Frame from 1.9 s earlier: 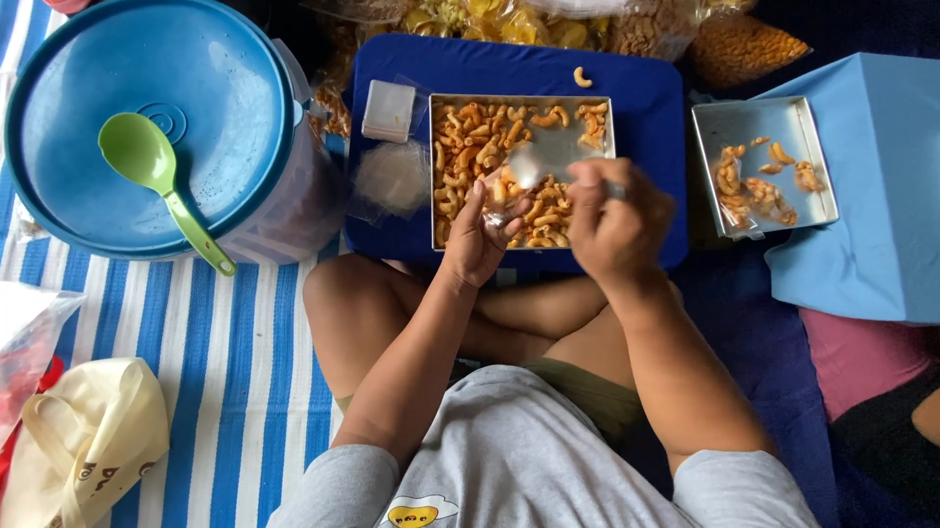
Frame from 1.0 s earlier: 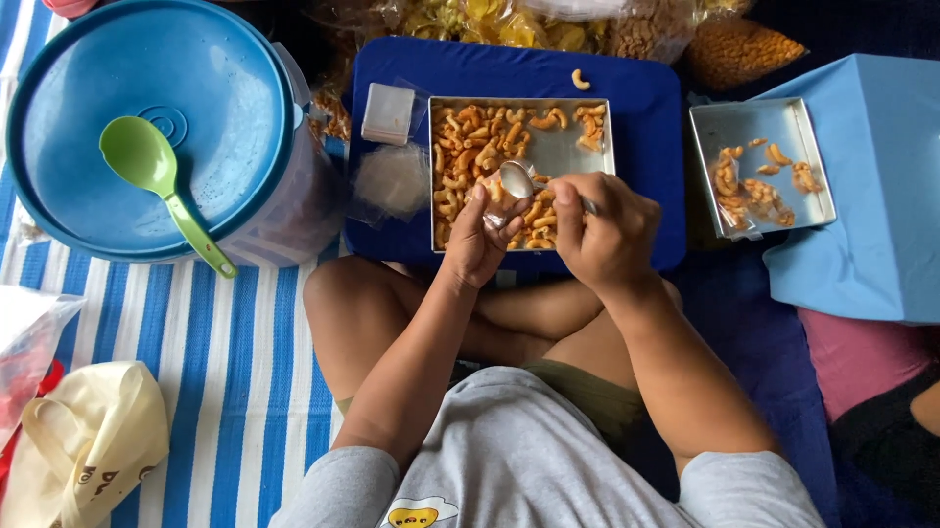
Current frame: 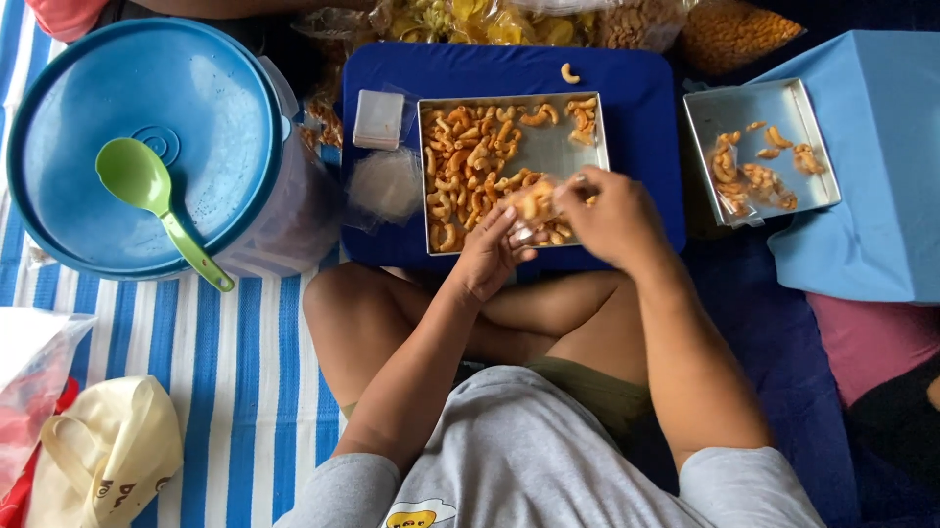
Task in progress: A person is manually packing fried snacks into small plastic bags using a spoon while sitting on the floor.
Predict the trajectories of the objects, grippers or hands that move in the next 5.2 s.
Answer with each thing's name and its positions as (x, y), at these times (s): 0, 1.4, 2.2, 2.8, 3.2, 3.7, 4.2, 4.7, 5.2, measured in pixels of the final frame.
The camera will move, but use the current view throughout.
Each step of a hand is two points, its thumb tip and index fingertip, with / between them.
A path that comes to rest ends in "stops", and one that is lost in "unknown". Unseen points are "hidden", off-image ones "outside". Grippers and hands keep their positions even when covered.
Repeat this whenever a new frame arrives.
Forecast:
small metal spoon: (585, 197) (837, 234) (809, 230) (655, 238) (510, 246) (514, 249) (530, 246) hidden hidden
small clear plastic bag: (533, 207) (804, 215) (788, 202) stops
small clear plastic bag: hidden hidden (374, 186) (439, 172) (446, 181) (459, 185) (461, 192) (474, 214) (475, 225)
left hand: (513, 209)/(525, 196) (363, 233)/(359, 226) (373, 189)/(371, 182) (445, 186)/(436, 170) (464, 222)/(434, 172) (460, 198)/(467, 184) (474, 199)/(474, 202) (471, 212)/(481, 228) (478, 207)/(478, 224)
right hand: (568, 192)/(574, 200) (822, 225)/(834, 244) (802, 217)/(805, 224) (457, 211)/(457, 178) (467, 196)/(463, 190) (484, 200)/(479, 196) (488, 191)/(483, 181) (483, 201)/(485, 198) (485, 186)/(494, 224)

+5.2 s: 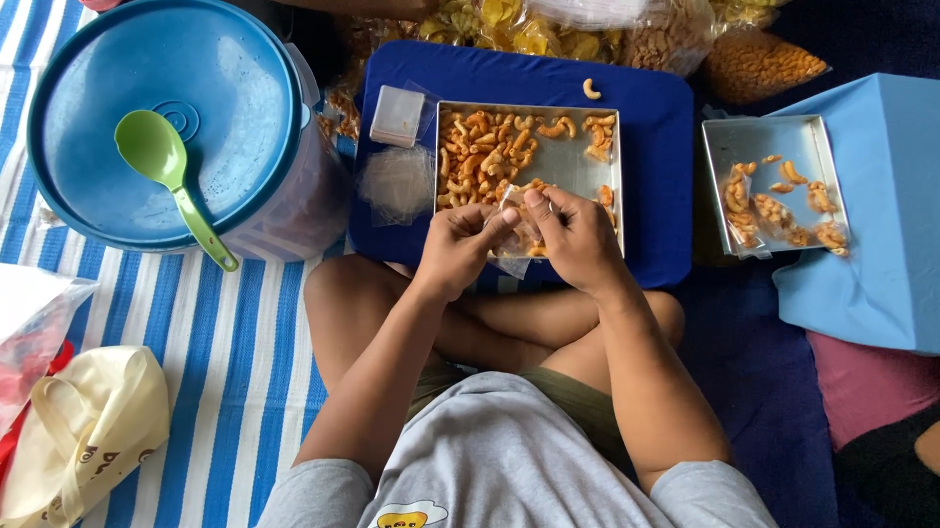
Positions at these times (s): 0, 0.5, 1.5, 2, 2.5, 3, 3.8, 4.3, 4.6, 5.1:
small metal spoon: hidden hidden hidden hidden (508, 267) (511, 266) (516, 265) (533, 213) (546, 213) (593, 164)
small clear plastic bag: (513, 230) (513, 229) (516, 225) (500, 219) (481, 198) (483, 199) (451, 216) (401, 235) stops
left hand: (518, 213)/(515, 230) (516, 215)/(509, 244) (516, 222)/(498, 203) (507, 232)/(477, 161) (447, 191)/(469, 164) (460, 193)/(480, 158) (416, 177)/(436, 178) (377, 196)/(391, 201) stops
right hand: (528, 192)/(532, 231) (526, 205)/(525, 201) (506, 239)/(508, 232) (513, 234)/(481, 211) (492, 250)/(475, 213) (490, 249)/(467, 203) (518, 243)/(476, 224) (541, 211)/(544, 213) (548, 193)/(548, 209) (612, 153)/(599, 167)

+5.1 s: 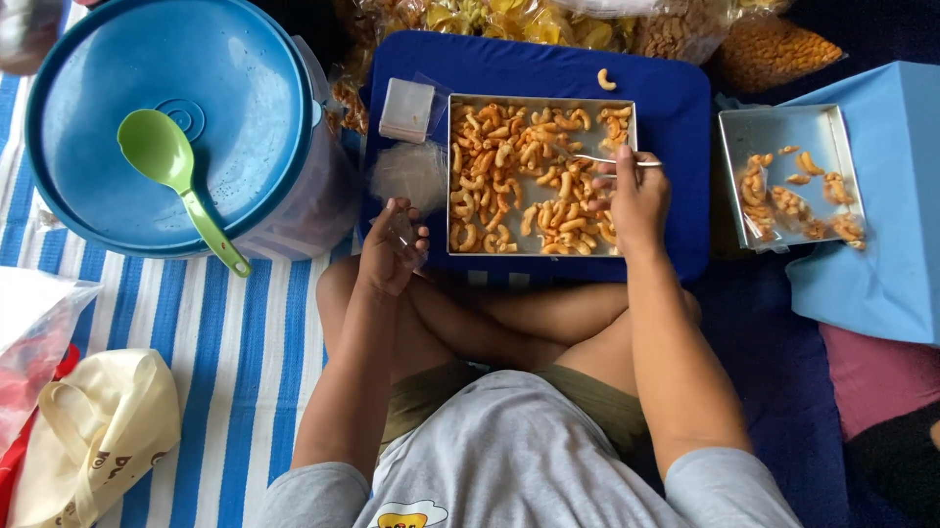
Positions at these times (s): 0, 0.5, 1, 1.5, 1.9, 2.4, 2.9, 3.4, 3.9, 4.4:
small metal spoon: (605, 160) (542, 196) (539, 155) (636, 122) (542, 203) (646, 153) (633, 182) (609, 203) (551, 218) (536, 195)
small clear plastic bag: (407, 239) (410, 237) (416, 245) (415, 243) (414, 243) (416, 244) (416, 242) (464, 201) (492, 197) (503, 204)
left hand: (388, 199)/(400, 204) (392, 201)/(405, 205) (399, 203)/(409, 209) (398, 203)/(412, 209) (394, 204)/(406, 210) (398, 205)/(412, 210) (397, 205)/(410, 208) (425, 159)/(447, 160) (445, 163)/(476, 161) (458, 182)/(493, 181)
right hand: (626, 149)/(612, 163) (562, 179)/(546, 192) (580, 144)/(559, 151) (649, 145)/(640, 130) (567, 230)/(548, 210) (662, 182)/(657, 164) (661, 192)/(649, 185) (649, 204)/(633, 200) (572, 214)/(558, 217) (539, 171)/(545, 200)

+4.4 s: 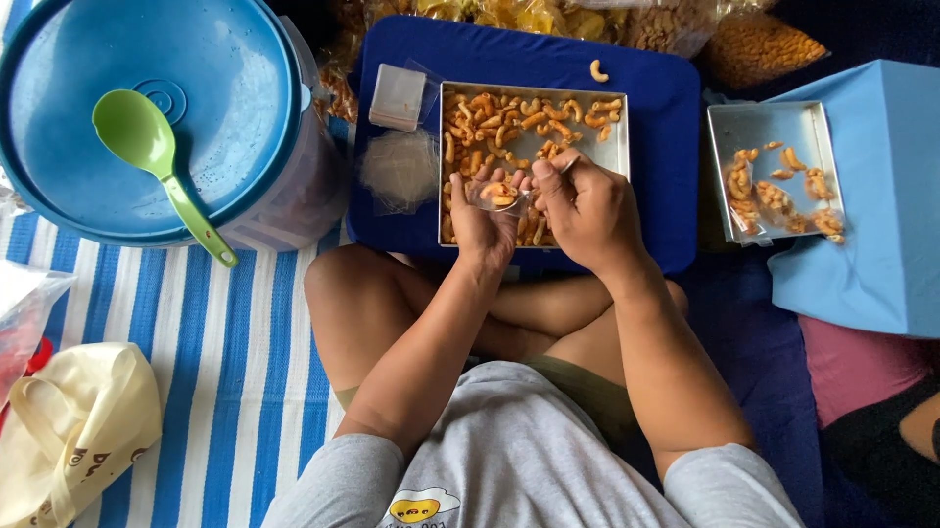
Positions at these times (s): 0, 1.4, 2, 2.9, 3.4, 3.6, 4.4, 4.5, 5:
small metal spoon: (535, 185) (552, 163) (590, 167) (538, 200) (551, 192) (564, 180) (589, 183) (607, 176) (654, 131)
small clear plastic bag: (493, 195) (444, 216) (457, 194) (489, 198) (493, 203) (511, 208) (527, 198) (524, 194) (484, 182)
left hand: (450, 172)/(484, 171) (393, 183)/(426, 184) (404, 163)/(433, 165) (441, 177)/(479, 166) (462, 177)/(485, 157) (478, 181)/(499, 154) (508, 185)/(517, 167) (509, 184)/(515, 166) (459, 179)/(473, 173)
right hand: (539, 161)/(543, 190) (579, 157)/(564, 161) (630, 154)/(607, 164) (544, 175)/(554, 191) (576, 174)/(571, 190) (597, 170)/(582, 181) (627, 166)/(613, 176) (641, 164)/(625, 172) (696, 130)/(670, 131)

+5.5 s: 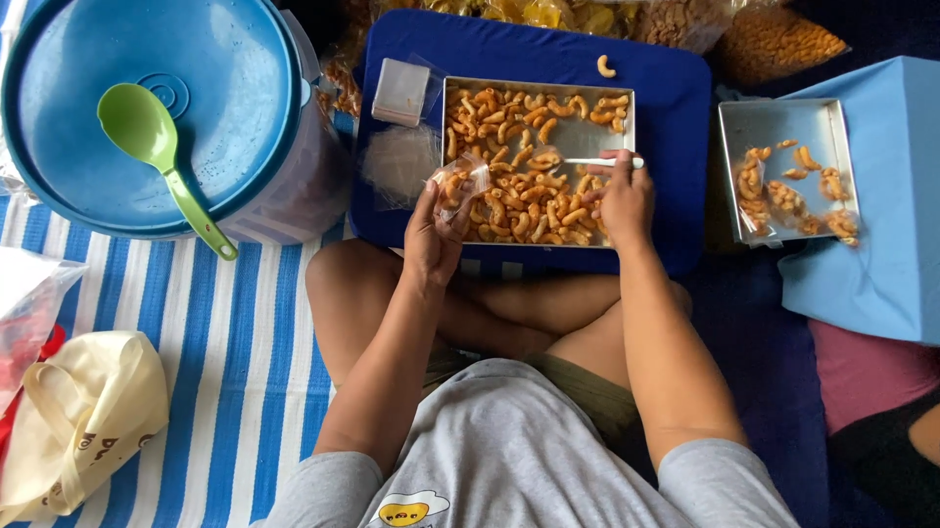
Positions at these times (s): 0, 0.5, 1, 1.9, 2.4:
small metal spoon: (585, 161) (608, 156) (584, 175) (602, 171) (590, 180)
small clear plastic bag: (460, 183) (481, 186) (511, 196) (517, 193) (521, 199)
left hand: (432, 185)/(446, 177) (454, 187)/(462, 176) (480, 188)/(494, 175) (484, 191)/(502, 180) (489, 192)/(508, 183)
right hand: (630, 154)/(605, 157) (666, 135)/(630, 149) (626, 144)/(598, 167) (650, 159)/(619, 169) (636, 175)/(609, 180)

